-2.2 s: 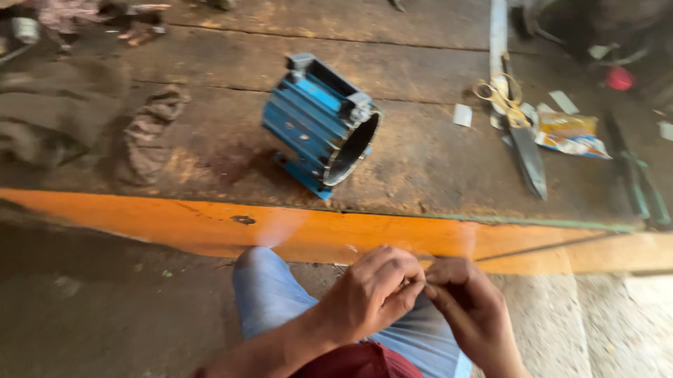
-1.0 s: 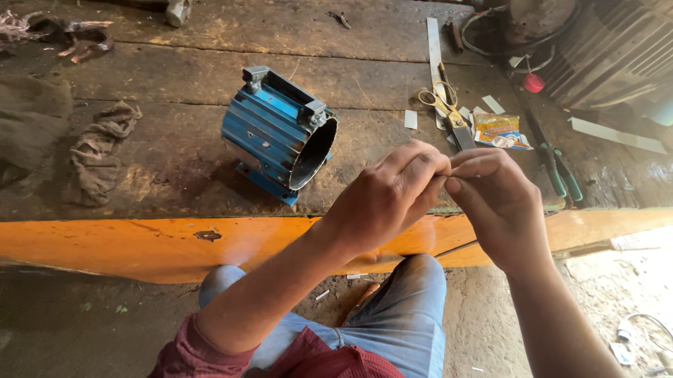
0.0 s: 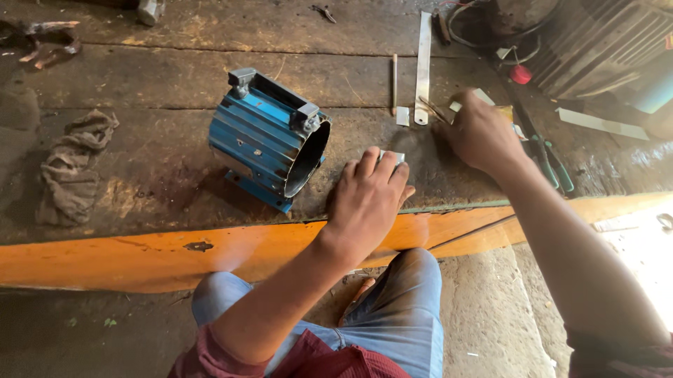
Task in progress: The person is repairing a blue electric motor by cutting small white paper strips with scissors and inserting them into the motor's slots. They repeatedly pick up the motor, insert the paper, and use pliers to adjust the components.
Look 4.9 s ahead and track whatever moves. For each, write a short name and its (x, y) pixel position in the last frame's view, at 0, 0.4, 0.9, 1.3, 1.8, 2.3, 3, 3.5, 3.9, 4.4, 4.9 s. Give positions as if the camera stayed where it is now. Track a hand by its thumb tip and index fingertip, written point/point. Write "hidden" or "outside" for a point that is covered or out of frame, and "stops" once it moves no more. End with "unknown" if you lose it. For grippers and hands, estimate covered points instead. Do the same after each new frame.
brass-handled scissors: (433, 110) (422, 151) (426, 149) (440, 124) (488, 195) (485, 162) (426, 148) (417, 151) (446, 142) stops
small white paper strip: (393, 156) (395, 154) (398, 156) (409, 173) (426, 199) (414, 185) (400, 168) (399, 167) (377, 192) (339, 235) (330, 213)
left hand: (410, 193)/(403, 167) (409, 188)/(405, 169) (402, 186)/(406, 168) (402, 165)/(408, 160) (427, 225)/(423, 212) (404, 149)/(407, 145) (391, 192)/(403, 176) (392, 182)/(398, 180) (383, 175)/(389, 172) (334, 240)/(336, 234) (304, 197)/(231, 126)
right hand: (443, 123)/(455, 111) (428, 167)/(440, 160) (423, 169)/(434, 160) (425, 139)/(441, 150) (436, 199)/(435, 192) (446, 173)/(461, 157) (415, 162)/(433, 162) (419, 172)/(423, 161) (421, 178)/(427, 159) (350, 239)/(349, 230) (302, 171)/(300, 159)

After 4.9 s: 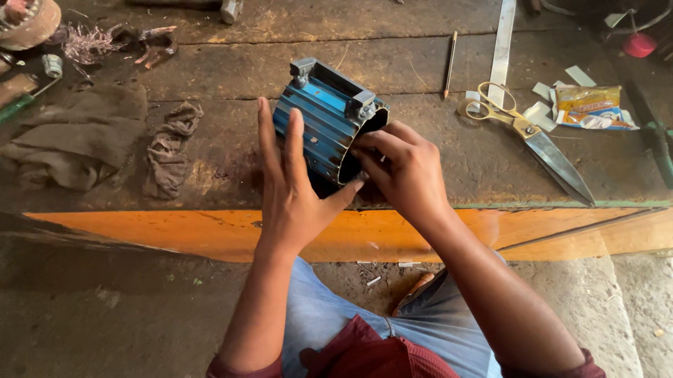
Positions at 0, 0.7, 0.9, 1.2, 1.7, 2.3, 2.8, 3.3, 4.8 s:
small white paper strip: (385, 196) (376, 168) (373, 161) hidden hidden hidden hidden hidden hidden
small white paper strip: (472, 101) (472, 101) (472, 101) (472, 101) (472, 101) (472, 101) (472, 101) (472, 101) (474, 200)
left hand: (361, 179)/(291, 110) (355, 178)/(295, 111) (355, 180)/(296, 112) (357, 180)/(297, 111) (351, 183)/(274, 105) (310, 148)/(289, 104) (302, 148)/(284, 111) (313, 152)/(296, 116) (352, 190)/(283, 126)
right hand: (361, 154)/(359, 142) (352, 153)/(360, 138) (359, 163)/(364, 149) (353, 152)/(359, 145) (358, 159)/(358, 141) (357, 185)/(342, 143) (353, 187)/(342, 145) (521, 140)/(534, 115) (486, 213)/(482, 206)

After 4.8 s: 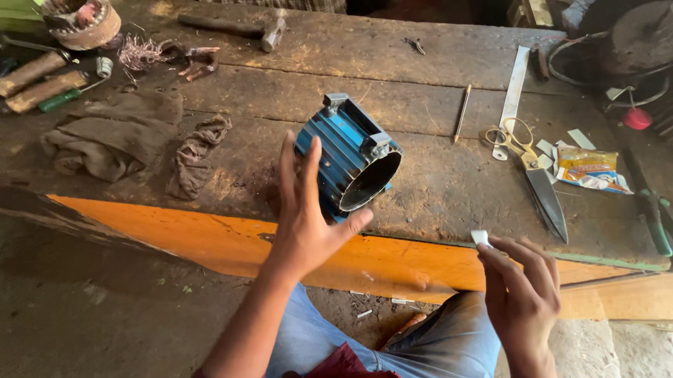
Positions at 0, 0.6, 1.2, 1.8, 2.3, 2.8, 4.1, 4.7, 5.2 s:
small white paper strip: (480, 238) (426, 306) (417, 315) (417, 299) (418, 291) (420, 296) (419, 290) hidden hidden
left hand: (366, 213)/(314, 145) (418, 309)/(419, 300) (411, 309)/(415, 306) (410, 315)/(407, 305) (403, 303)/(405, 291) (405, 301)/(400, 293) (408, 299)/(405, 290) (419, 312)/(412, 306) (470, 219)/(477, 205)
right hand: (490, 254)/(487, 247) (431, 314)/(434, 303) (419, 328)/(425, 320) (432, 311)/(435, 303) (422, 281)/(424, 273) (427, 277)/(431, 266) (424, 277)/(430, 272) (434, 299)/(433, 292) (513, 240)/(532, 206)

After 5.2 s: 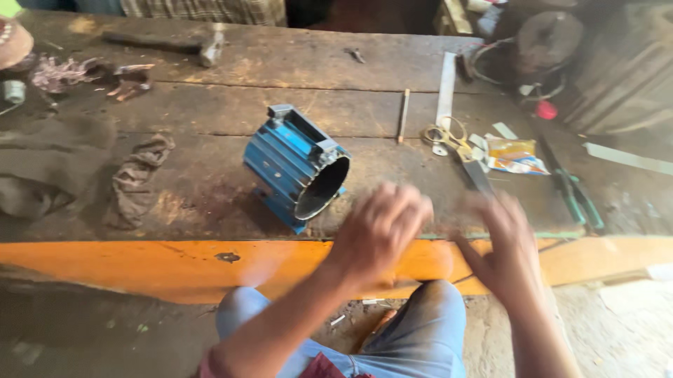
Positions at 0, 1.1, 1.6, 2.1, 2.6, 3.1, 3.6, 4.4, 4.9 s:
brass-handled scissors: (465, 153) (448, 188) (458, 187) (460, 176) (492, 211) (504, 273) (463, 172) (451, 197) (449, 162)
small white paper strip: hidden (427, 183) (429, 189) (434, 204) (440, 221) (447, 241) (435, 220) (421, 192) hidden
left hand: (416, 222)/(420, 209) (442, 233)/(430, 195) (420, 217)/(434, 197) (423, 198)/(440, 189) (432, 203)/(436, 202) (439, 240)/(434, 237) (420, 207)/(418, 207) (423, 219)/(426, 209) (418, 209)/(428, 203)
right hand: (455, 236)/(466, 203) (448, 198)/(457, 186) (446, 200)/(458, 194) (454, 186)/(456, 173) (465, 212)/(457, 218) (456, 244)/(461, 232) (452, 186)/(461, 179) (442, 208)/(450, 198) (440, 173)/(455, 159)

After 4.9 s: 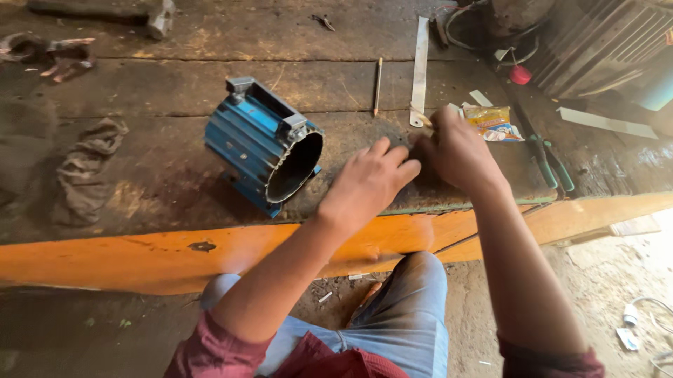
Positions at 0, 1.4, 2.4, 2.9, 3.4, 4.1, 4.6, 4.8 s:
blue finned motor housing: (264, 145) (273, 137) (306, 145) (308, 148) (306, 149) (306, 148) (303, 148) (299, 146)
brass-handled scissors: (427, 124) (443, 130) stops
small white paper strip: hidden (384, 221) (335, 141) hidden hidden hidden hidden hidden
left hand: (397, 174)/(407, 168) (300, 179)/(244, 104) (330, 93)/(317, 82) (332, 103)/(318, 86) (330, 104)/(319, 86) (328, 108)/(318, 86) (331, 110)/(323, 89) (331, 111)/(325, 88)
right hand: (419, 136)/(433, 120) (385, 228)/(392, 210) (340, 145)/(342, 136) (343, 142)/(340, 138) (331, 140)/(343, 135) (342, 145)/(343, 140) (340, 142)/(337, 134) (340, 140)/(338, 132)

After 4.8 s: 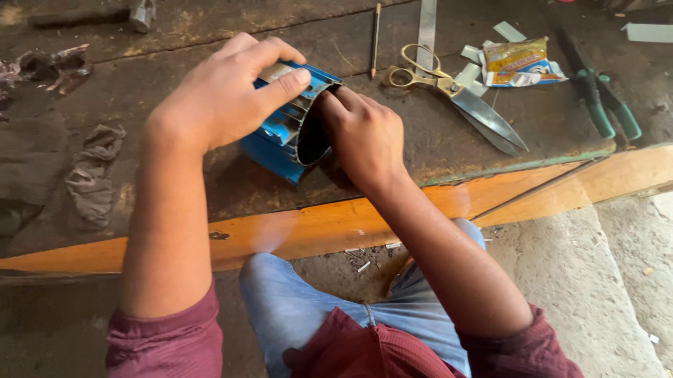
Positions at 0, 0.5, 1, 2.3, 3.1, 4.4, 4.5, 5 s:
bunch of white paper strips: (472, 54) (472, 54) (494, 59) (507, 9) (516, 35) stops
small white paper strip: hidden hidden hidden hidden (373, 295) (384, 286) (383, 285) (383, 279)
left hand: (301, 82)/(297, 57) (292, 81)/(290, 57) (220, 0)/(243, 4) (260, 27)/(251, 34) (369, 301)/(368, 291) (378, 290)/(374, 287) (376, 292)/(372, 286) (376, 287)/(371, 278)
right hand: (328, 114)/(325, 105) (372, 103)/(372, 99) (494, 65)/(489, 51) outside (387, 304)/(382, 294) (390, 292)/(391, 285) (391, 292)/(389, 285) (391, 283)/(393, 272)

